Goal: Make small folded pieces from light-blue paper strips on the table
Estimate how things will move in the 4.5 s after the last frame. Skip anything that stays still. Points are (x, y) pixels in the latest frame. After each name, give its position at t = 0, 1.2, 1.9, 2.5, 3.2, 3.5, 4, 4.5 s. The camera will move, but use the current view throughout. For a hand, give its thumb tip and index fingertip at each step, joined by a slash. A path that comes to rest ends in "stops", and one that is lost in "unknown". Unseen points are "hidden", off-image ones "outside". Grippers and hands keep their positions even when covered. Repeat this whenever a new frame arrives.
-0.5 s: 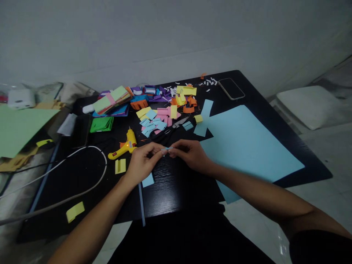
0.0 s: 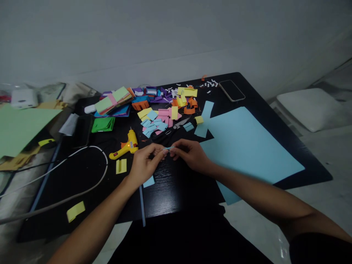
yellow hot glue gun: (129, 145) (129, 145) (129, 145) (131, 143) (152, 156) (154, 156) (152, 156) (148, 152)
small folded light-blue paper piece: (168, 149) (169, 148) (170, 146) (170, 145) (172, 143) (172, 145) (173, 141) (173, 141)
left hand: (166, 151)/(166, 153) (168, 153)/(169, 147) (155, 146)/(156, 144) (127, 150)/(127, 142) (155, 161)/(154, 158) (157, 161)/(154, 162) (155, 161)/(151, 163) (151, 156)/(149, 152)
right hand: (169, 150)/(171, 151) (172, 148)/(173, 145) (171, 151)/(173, 144) (172, 149)/(173, 141) (172, 149)/(173, 140) (171, 150)/(172, 141) (174, 146)/(175, 137) (174, 145)/(176, 137)

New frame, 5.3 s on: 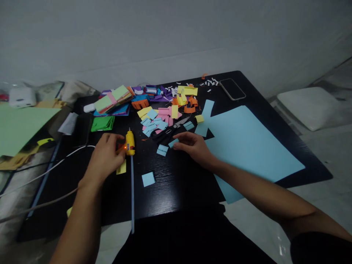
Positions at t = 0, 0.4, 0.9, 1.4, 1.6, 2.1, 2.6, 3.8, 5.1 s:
small folded light-blue paper piece: (174, 143) (167, 150) stops
left hand: (123, 149)/(124, 141) (171, 153)/(166, 157) (168, 153)/(165, 159) (167, 152)/(165, 160) (167, 153)/(164, 160) (166, 151)/(167, 148) (166, 154)/(168, 150) (167, 151)/(168, 156) (165, 150)/(166, 158)
right hand: (173, 145)/(173, 138) (170, 151)/(172, 147) (168, 155)/(170, 149) (169, 154)/(170, 150) (168, 154)/(170, 151) (169, 157)/(168, 147) (168, 155)/(169, 148) (169, 155)/(171, 152) (168, 158)/(172, 146)

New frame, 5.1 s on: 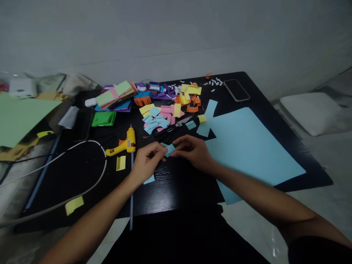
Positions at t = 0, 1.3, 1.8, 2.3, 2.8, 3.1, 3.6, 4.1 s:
left hand: (166, 148)/(166, 156) (170, 152)/(169, 153) (169, 152)/(169, 153) (169, 151)/(169, 151) (169, 150)/(169, 154) (168, 150)/(168, 155) (166, 148)/(166, 154) (161, 144)/(161, 139)
right hand: (170, 156)/(173, 144) (170, 153)/(174, 148) (170, 152)/(175, 152) (169, 152)/(172, 153) (169, 153)/(171, 154) (170, 151)/(170, 154) (172, 150)/(170, 154) (173, 147)/(172, 152)

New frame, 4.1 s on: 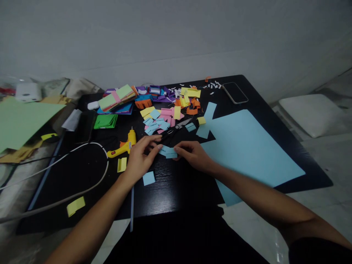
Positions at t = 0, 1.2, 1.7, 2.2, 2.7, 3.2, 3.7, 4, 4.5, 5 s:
medium light-blue paper sheet: (225, 186) (225, 186) (225, 186) (225, 186) (225, 186) (225, 186) (225, 184) (215, 196) hidden (135, 189)
left hand: (161, 145)/(161, 141) (167, 150)/(164, 157) (153, 144)/(149, 152) (151, 140)/(146, 151) (151, 140)/(144, 152) (155, 142)/(149, 153) (156, 143)/(149, 154) (156, 143)/(149, 155) (154, 146)/(171, 158) (156, 144)/(173, 154)
right hand: (173, 149)/(173, 154) (170, 151)/(172, 154) (192, 132)/(191, 128) (203, 127)/(209, 109) (208, 126)/(212, 109) (218, 154)/(212, 141) (217, 155)/(214, 142) (208, 153)/(210, 147) (164, 155)/(168, 151) (164, 145)/(173, 147)

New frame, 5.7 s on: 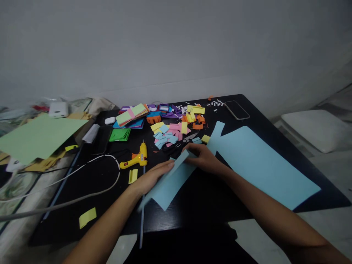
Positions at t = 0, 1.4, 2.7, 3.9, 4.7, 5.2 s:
medium light-blue paper sheet: (171, 180) (168, 191) (165, 196) (165, 198) (167, 197) (169, 194)
left hand: (174, 164)/(178, 163) (175, 162)/(174, 163) (174, 166)/(173, 167) (174, 168)/(174, 168) (175, 164)/(173, 166) (167, 154)/(166, 162)
right hand: (180, 161)/(182, 156) (176, 163)/(174, 157) (178, 168)/(176, 162) (178, 168)/(176, 164) (176, 165)/(180, 170) (178, 160)/(181, 165)

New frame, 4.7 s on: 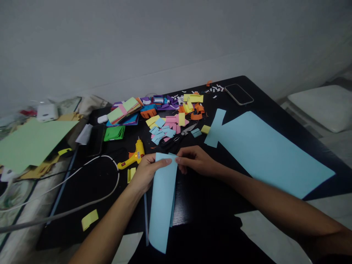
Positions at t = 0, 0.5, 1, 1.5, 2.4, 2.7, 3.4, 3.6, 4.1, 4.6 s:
medium light-blue paper sheet: (163, 199) (166, 196) (168, 190) (172, 166) (191, 175) (194, 184) (199, 186) stops
left hand: (172, 160)/(172, 162) (164, 150)/(164, 158) (166, 152)/(165, 160) (170, 159)/(165, 167) (172, 159)/(167, 167) (176, 164)/(171, 172) (174, 165)/(175, 157) stops
right hand: (173, 161)/(179, 166) (176, 156)/(179, 161) (178, 150)/(183, 155) (183, 137)/(186, 141) (176, 155)/(175, 155) (175, 157)/(176, 154) (174, 162)/(178, 155) stops

